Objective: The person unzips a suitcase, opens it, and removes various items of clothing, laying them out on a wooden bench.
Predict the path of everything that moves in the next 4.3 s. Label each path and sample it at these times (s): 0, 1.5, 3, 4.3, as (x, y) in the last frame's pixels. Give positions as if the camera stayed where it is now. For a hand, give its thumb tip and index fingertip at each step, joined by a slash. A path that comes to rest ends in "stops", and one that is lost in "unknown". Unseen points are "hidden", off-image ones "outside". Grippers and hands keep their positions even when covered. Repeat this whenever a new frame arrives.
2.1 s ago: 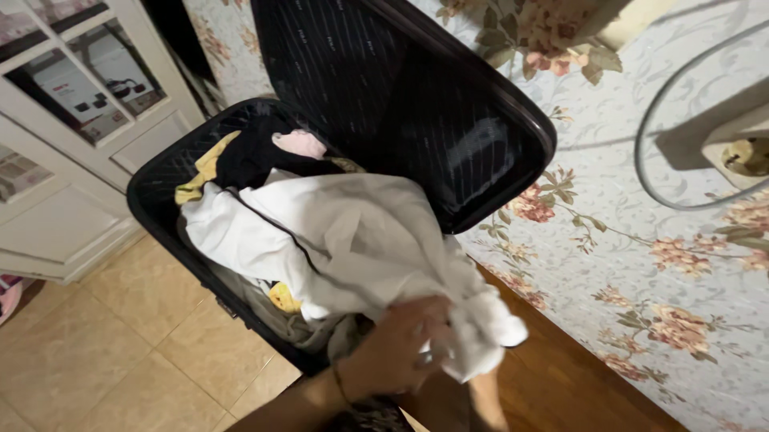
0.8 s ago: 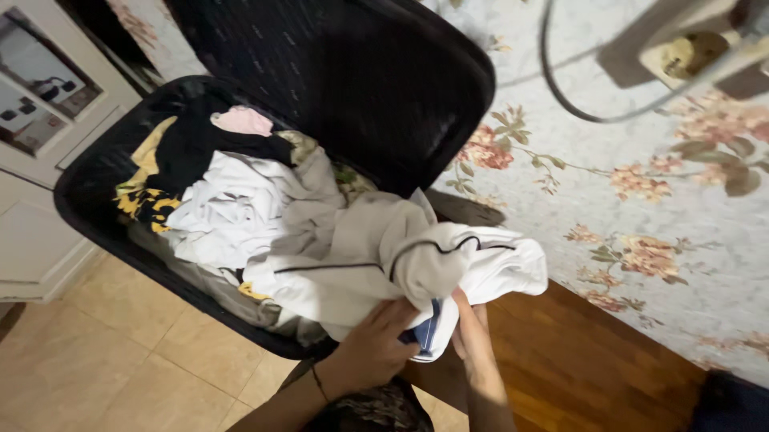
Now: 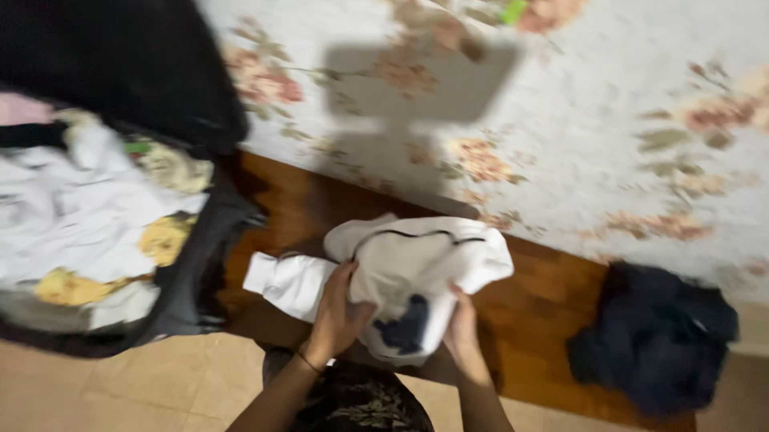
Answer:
white jacket with black piping and blue emblem: (402, 283) (415, 293) (656, 316) (658, 309)
left hand: (373, 302)/(351, 262) (406, 308)/(395, 280) (631, 306)/(639, 276) (467, 324)/(469, 302)
right hand: (457, 283)/(445, 278) (427, 298)/(460, 288) (625, 288)/(677, 271) (495, 323)/(500, 308)

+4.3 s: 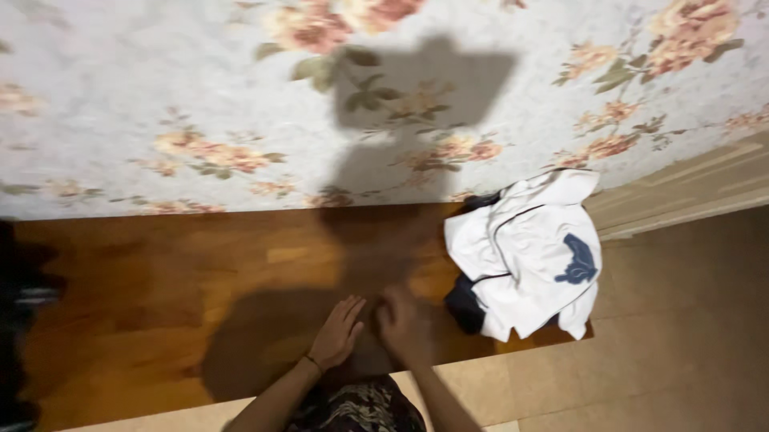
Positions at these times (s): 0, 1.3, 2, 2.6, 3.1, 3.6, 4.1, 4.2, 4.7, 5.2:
plain white shirt: outside outside outside outside outside (5, 380) (20, 397) (26, 393) outside (108, 279)
left hand: (361, 323)/(361, 300) (243, 369)/(232, 347) outside/(75, 428) outside outside outside outside outside outside outside
right hand: (387, 314)/(390, 298) (244, 375)/(233, 348) (114, 391)/(112, 391) (6, 388)/outside outside (65, 335)/(31, 311) (18, 371)/(27, 350) (45, 317)/(50, 315) outside (105, 260)/(111, 222)

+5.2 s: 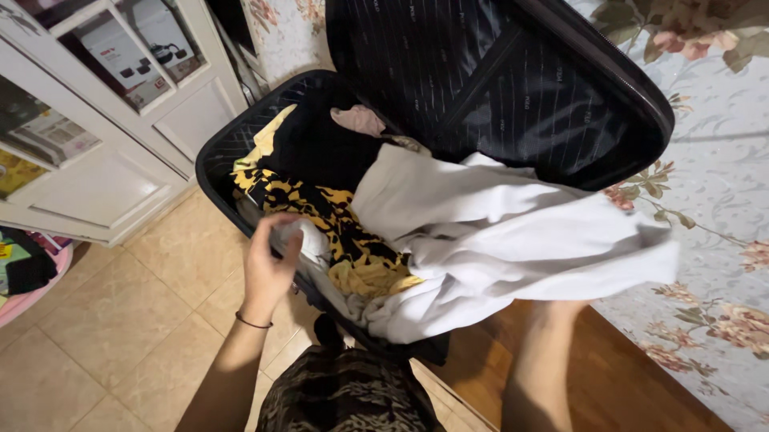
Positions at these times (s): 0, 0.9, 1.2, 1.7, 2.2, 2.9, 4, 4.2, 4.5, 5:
plain white shirt: (493, 240) (393, 248) (396, 239) (494, 242) (446, 252) (483, 284) (516, 355) (513, 354) (531, 355) (503, 350)
left hand: (300, 234)/(294, 217) (356, 242)/(346, 229) (405, 282)/(411, 257) (371, 280)/(364, 241) (423, 319)/(403, 248) (468, 335)/(471, 317) (480, 382)/(482, 345) (463, 348)/(466, 335) (498, 327)/(490, 299) (517, 367)/(509, 335)
right hand: (554, 234)/(566, 214) (402, 285)/(425, 250) (388, 281)/(418, 234) (544, 265)/(539, 251) (483, 288)/(469, 268) (556, 364)/(540, 332) (524, 388)/(520, 388) (538, 403)/(537, 398) outside/(623, 429) (556, 416)/(547, 407)

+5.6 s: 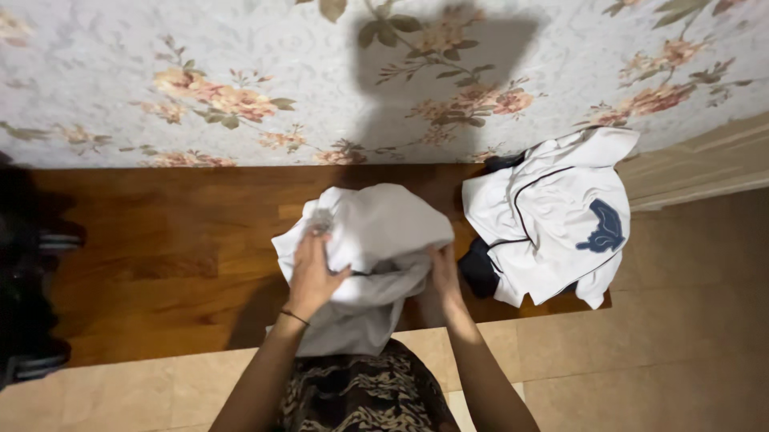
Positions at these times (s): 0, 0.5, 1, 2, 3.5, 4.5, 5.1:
plain white shirt: (364, 258) (370, 264) (427, 277) (581, 208) (555, 216) (551, 193) (551, 193)
left hand: (349, 270)/(328, 239) (360, 280)/(354, 240) (415, 285)/(416, 261) (595, 204)/(596, 169) (496, 258)/(490, 239) (473, 268)/(471, 246) (438, 278)/(440, 261)
right hand: (431, 247)/(440, 230) (398, 266)/(412, 252) (461, 285)/(454, 276) (587, 197)/(620, 175) (579, 202)/(612, 186) (571, 280)/(569, 280) (468, 289)/(469, 285)

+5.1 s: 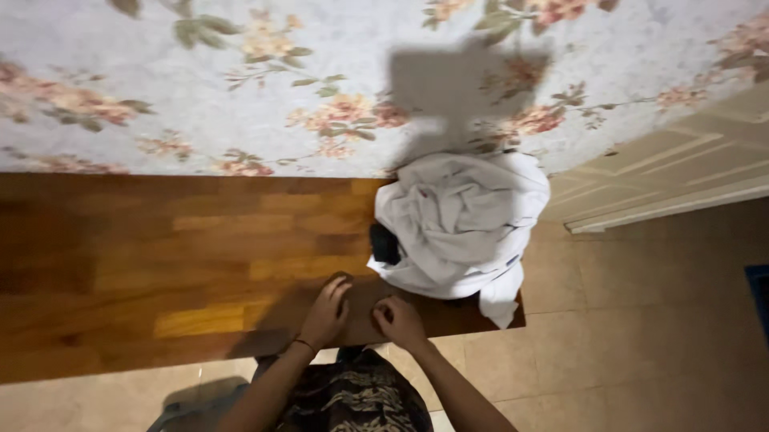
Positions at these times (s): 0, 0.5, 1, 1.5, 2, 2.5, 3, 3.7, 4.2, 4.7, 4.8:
left hand: (346, 301)/(348, 283) (262, 309)/(261, 283) (241, 309)/(235, 283) (246, 306)/(235, 281) (225, 309)/(212, 289) (29, 336)/outside outside outside outside outside outside
right hand: (376, 312)/(379, 308) (263, 318)/(260, 287) (246, 320)/(244, 286) (247, 315)/(240, 284) (215, 322)/(195, 296) (31, 328)/(9, 299) outside (29, 290)/(24, 266) (35, 205)/(77, 154) outside outside

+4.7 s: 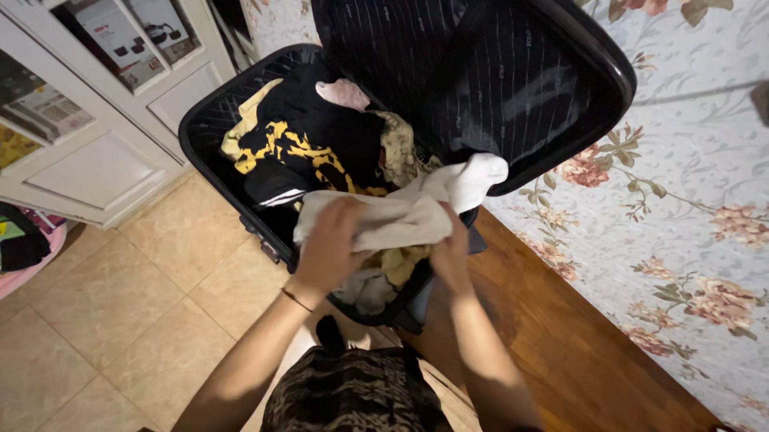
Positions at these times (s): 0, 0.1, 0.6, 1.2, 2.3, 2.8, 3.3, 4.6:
light grey zip sweatshirt: (390, 220) (400, 220) (400, 229) (413, 238) (565, 283) (538, 289) (580, 362) (493, 325)
left hand: (373, 250)/(367, 208) (346, 250)/(344, 202) (400, 244)/(394, 201) (334, 240)/(337, 214) (380, 266)/(369, 222) (375, 217)/(380, 207) (471, 324)/(478, 312) (431, 302)/(424, 285)
right hand: (432, 220)/(424, 202) (455, 221)/(449, 205) (430, 256)/(452, 207) (462, 274)/(465, 224) (604, 268)/(615, 259) (613, 314)/(638, 308) (636, 376)/(674, 375) (510, 352)/(545, 346)

